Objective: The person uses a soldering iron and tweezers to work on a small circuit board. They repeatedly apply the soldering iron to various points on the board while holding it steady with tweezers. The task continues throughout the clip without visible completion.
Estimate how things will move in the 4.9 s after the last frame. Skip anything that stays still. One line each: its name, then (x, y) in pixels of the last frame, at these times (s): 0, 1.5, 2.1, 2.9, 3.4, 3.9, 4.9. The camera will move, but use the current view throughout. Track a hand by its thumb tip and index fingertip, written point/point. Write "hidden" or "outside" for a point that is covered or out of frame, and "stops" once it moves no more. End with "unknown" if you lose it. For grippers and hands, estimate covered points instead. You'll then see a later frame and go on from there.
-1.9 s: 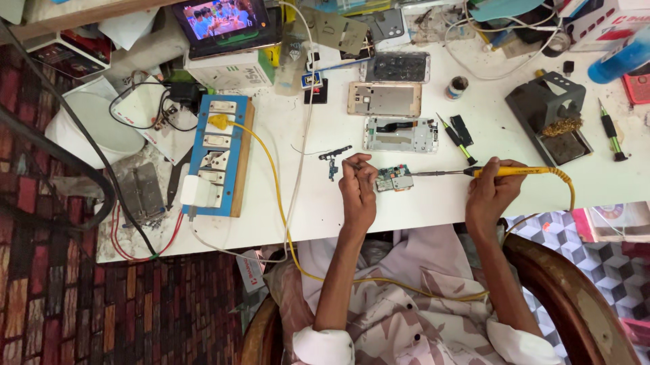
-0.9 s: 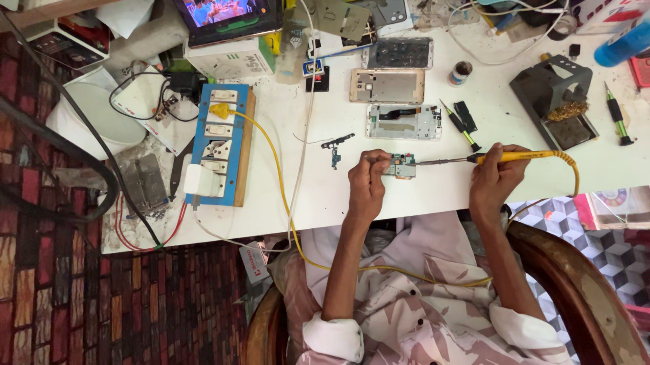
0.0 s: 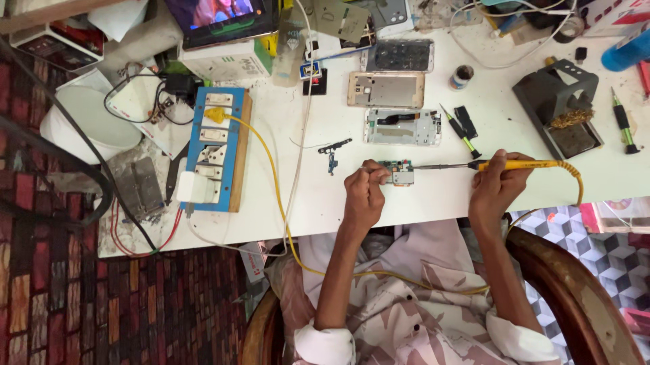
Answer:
metal tweezers: hidden hidden (375, 164) (374, 162) (368, 163) (372, 165) (362, 164)
left hand: (377, 170)/(378, 178) (384, 170)/(393, 169) (379, 164)/(385, 172) (378, 162)/(386, 167) (373, 161)/(379, 156) (373, 160)/(382, 152) (360, 164)/(373, 156)

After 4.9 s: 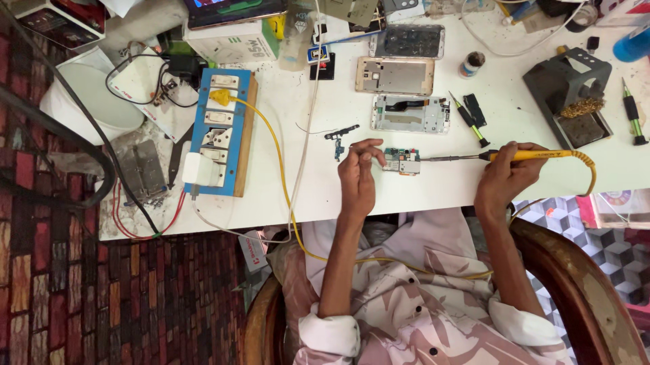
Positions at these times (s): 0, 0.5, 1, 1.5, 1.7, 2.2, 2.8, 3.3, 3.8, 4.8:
left hand: (366, 151)/(378, 144) (369, 149)/(382, 138) (371, 150)/(386, 143) (370, 149)/(382, 147) (372, 154)/(385, 150) (380, 153)/(388, 150) (372, 151)/(383, 142) (371, 149)/(384, 142) (379, 148)/(387, 148) (383, 155)/(391, 153)

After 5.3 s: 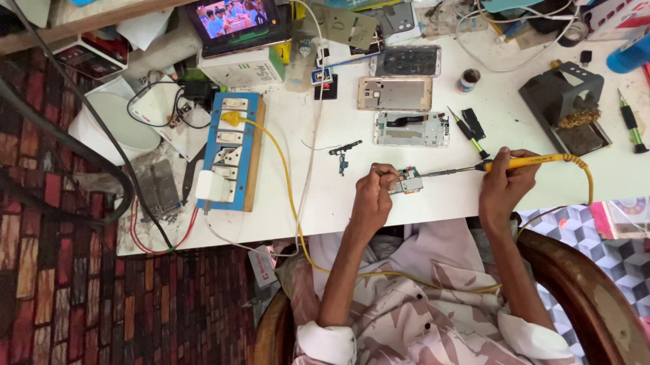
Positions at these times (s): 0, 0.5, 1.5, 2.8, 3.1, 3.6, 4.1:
metal tweezers: hidden (377, 167) (377, 168) (384, 175) (387, 177) (384, 176) (381, 176)

